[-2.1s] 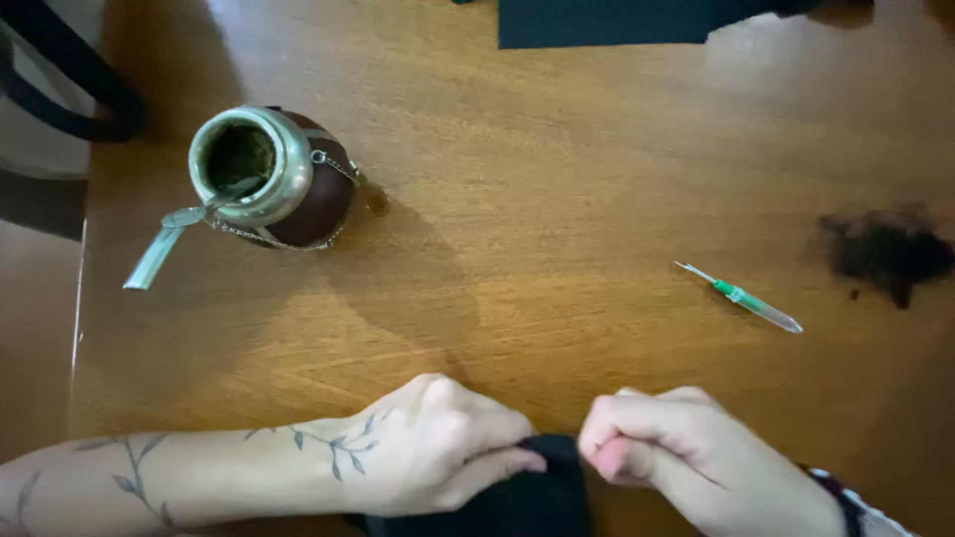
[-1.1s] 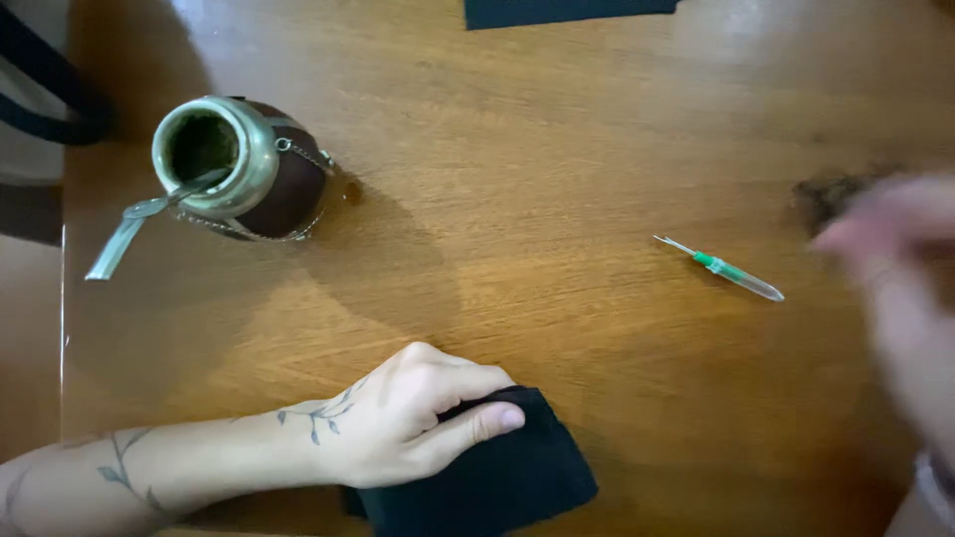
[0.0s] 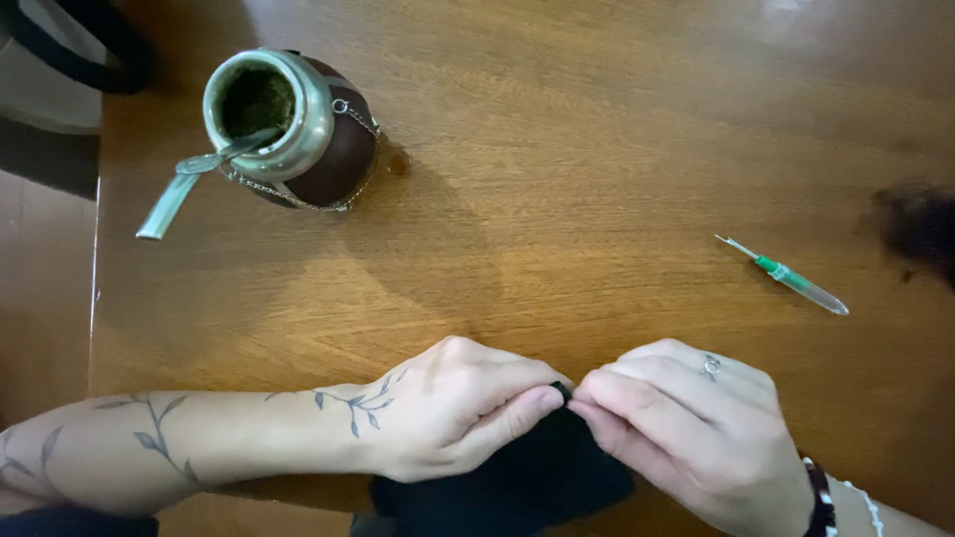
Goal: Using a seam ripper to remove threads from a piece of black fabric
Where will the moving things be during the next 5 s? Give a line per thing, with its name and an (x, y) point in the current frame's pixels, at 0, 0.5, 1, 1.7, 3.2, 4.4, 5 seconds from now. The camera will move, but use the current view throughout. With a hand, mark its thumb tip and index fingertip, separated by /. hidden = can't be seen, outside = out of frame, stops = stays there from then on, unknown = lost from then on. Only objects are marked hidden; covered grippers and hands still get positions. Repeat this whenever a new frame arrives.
black fabric piece: (530, 474) (531, 479) (530, 479) (522, 473) (551, 450) (533, 479) (550, 454)
left hand: (551, 404)/(521, 422) (554, 412)/(512, 422) (555, 412)/(510, 420) (561, 414)/(568, 413) (557, 393)/(563, 398) (560, 397)/(589, 385) (555, 397)/(582, 391)
right hand: (581, 409)/(589, 398) (576, 419)/(578, 393) (617, 376)/(619, 381) (927, 240)/(942, 234) (594, 363)/(590, 357) (606, 408)/(577, 378) (684, 339)/(686, 346)

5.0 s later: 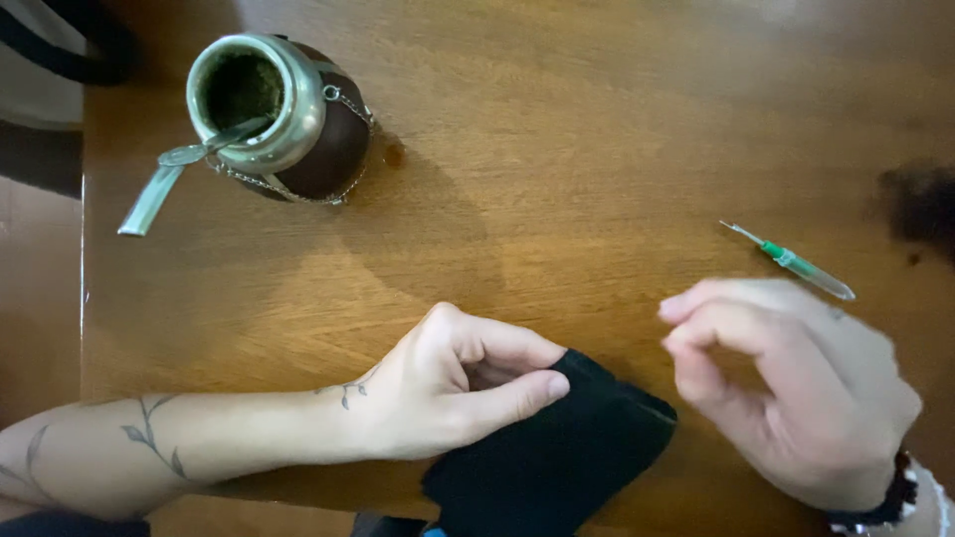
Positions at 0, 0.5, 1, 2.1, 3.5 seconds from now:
right hand: (691, 330)/(693, 337) (623, 396)/(599, 370) (618, 361)/(608, 372) (629, 393)/(612, 376) (662, 404)/(616, 377)

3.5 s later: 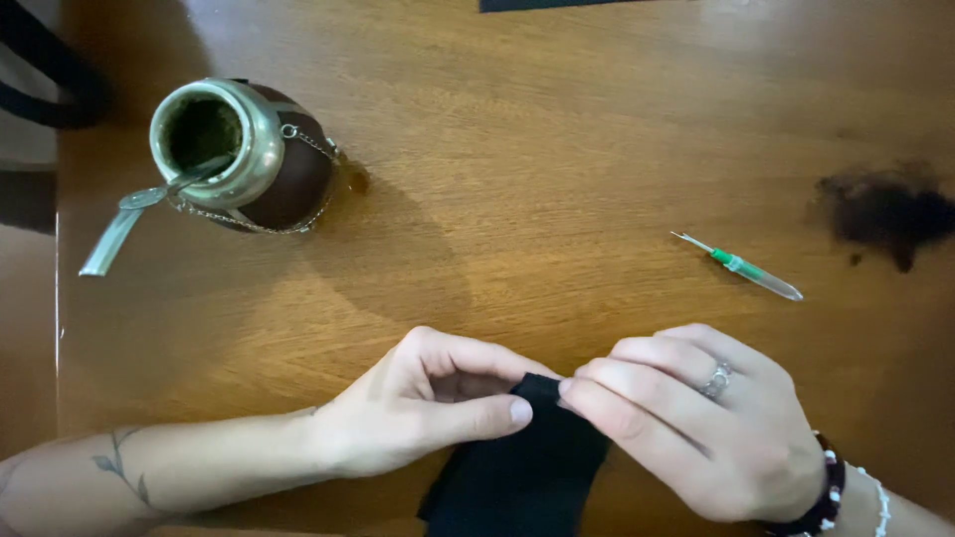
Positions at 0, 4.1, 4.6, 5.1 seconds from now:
black fabric piece: (519, 470) hidden (677, 445) (463, 311)
right hand: (612, 412)/(573, 388) outside outside outside

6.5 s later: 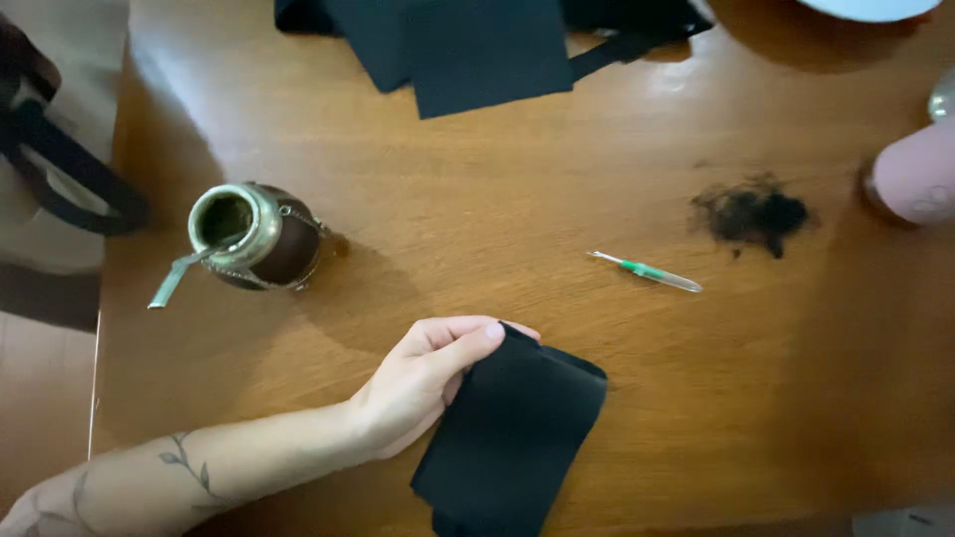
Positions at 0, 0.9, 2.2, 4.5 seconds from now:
black fabric piece: (510, 433) (510, 405) (509, 410) (508, 414)
left hand: (497, 333)/(537, 342) (513, 372)/(506, 391) (507, 379)/(543, 348) (505, 371)/(526, 368)
right hand: (766, 269)/(767, 251) (542, 323)/(538, 347) (549, 351)/(539, 344) (749, 232)/(751, 226)

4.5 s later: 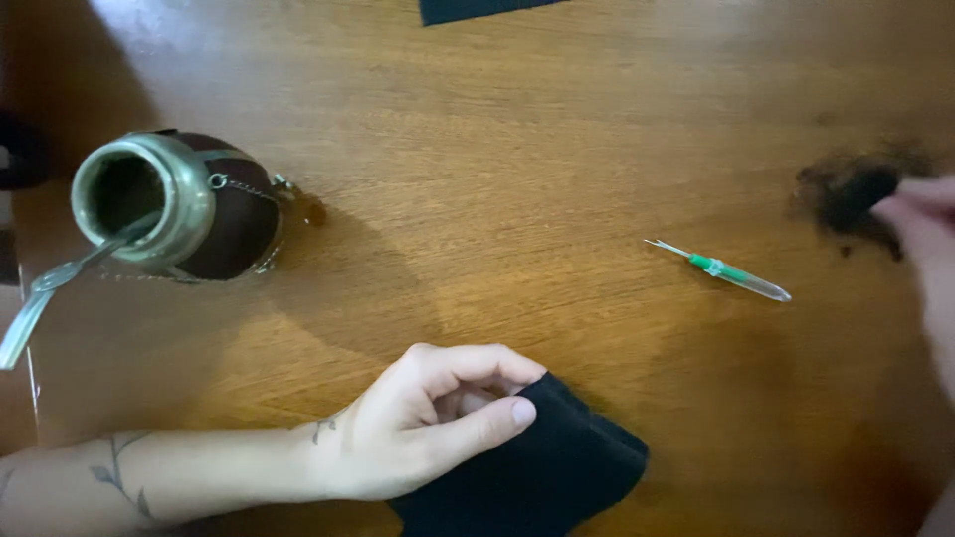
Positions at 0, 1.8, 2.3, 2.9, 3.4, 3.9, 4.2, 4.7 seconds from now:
black fabric piece: (530, 470) (522, 477) (486, 512) (562, 511) (556, 507) (488, 494) (510, 484) (497, 464)
left hand: (528, 415)/(555, 403) (529, 417)/(539, 416) (545, 464)/(526, 447) (530, 458)/(520, 445) (531, 443)/(511, 438) (529, 443)/(541, 415) (524, 426)/(543, 419) (535, 496)/(550, 435)
right hand: (868, 223)/(872, 213) (886, 188)/(890, 200) (500, 512)/(593, 450) (610, 430)/(631, 458) (624, 417)/(642, 452) (565, 529)/(544, 498) (588, 440)/(580, 415) (569, 465)/(578, 459)

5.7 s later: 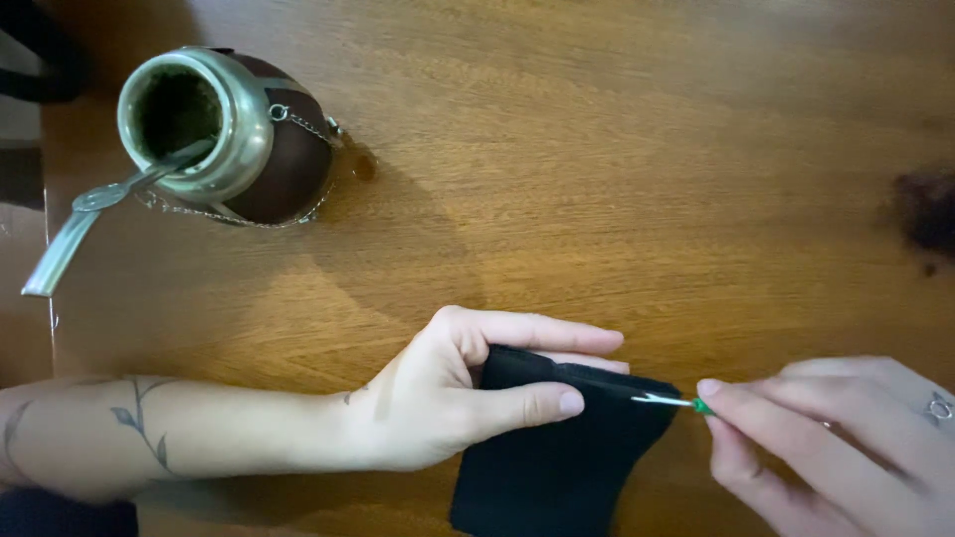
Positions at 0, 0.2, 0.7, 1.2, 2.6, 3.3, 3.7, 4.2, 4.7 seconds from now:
black fabric piece: (555, 450) (555, 447) (554, 447) (540, 456) (521, 477) (514, 475) (507, 481) (526, 483) (515, 490)
green seam ripper: (707, 406) (707, 403) (687, 408) (658, 410) (623, 436) (611, 426) (583, 448) (714, 322) (714, 322)
left hand: (576, 406)/(617, 340) (575, 407)/(620, 342) (575, 406)/(619, 347) (576, 405)/(622, 360) (571, 437)/(614, 327) (573, 438)/(614, 315) (573, 447)/(617, 324) (574, 439)/(610, 334) (570, 446)/(610, 347)
right hand: (722, 406)/(706, 389) (728, 405)/(709, 384) (717, 400)/(696, 396) (674, 421)/(665, 403) (637, 450)/(630, 445) (610, 426)/(622, 433) (587, 449)/(598, 439) (656, 393)/(658, 377) (601, 447)/(606, 439)

